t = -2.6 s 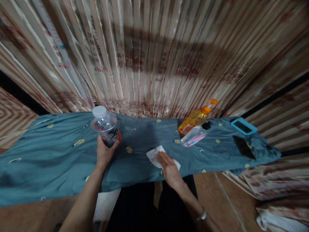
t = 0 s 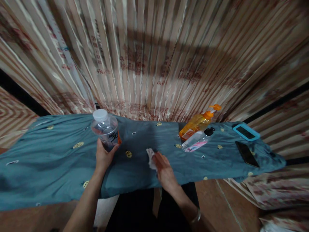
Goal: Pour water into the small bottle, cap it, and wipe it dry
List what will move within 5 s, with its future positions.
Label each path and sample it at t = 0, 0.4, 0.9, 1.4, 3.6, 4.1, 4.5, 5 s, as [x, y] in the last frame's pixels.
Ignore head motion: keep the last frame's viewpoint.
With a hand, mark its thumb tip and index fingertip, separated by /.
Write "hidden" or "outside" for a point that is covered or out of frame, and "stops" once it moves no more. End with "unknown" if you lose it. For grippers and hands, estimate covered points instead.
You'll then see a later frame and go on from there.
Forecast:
white tissue: [152, 159] [173, 128] [133, 134] [171, 153] [138, 165] [172, 162] [160, 140] [120, 167]
right hand: [159, 167]/[151, 157] [170, 134]/[173, 131] [130, 142]/[131, 135] [177, 164]/[172, 153] [147, 173]/[139, 164] [171, 173]/[170, 162] [159, 146]/[160, 140] [120, 177]/[117, 163]

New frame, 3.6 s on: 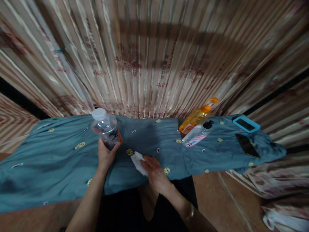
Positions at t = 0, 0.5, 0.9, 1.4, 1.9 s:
white tissue: [140, 162] [173, 158] [161, 137] [123, 165] [142, 155]
right hand: [149, 169]/[141, 161] [173, 168]/[171, 157] [160, 143]/[160, 137] [123, 174]/[119, 161] [154, 150]/[159, 139]

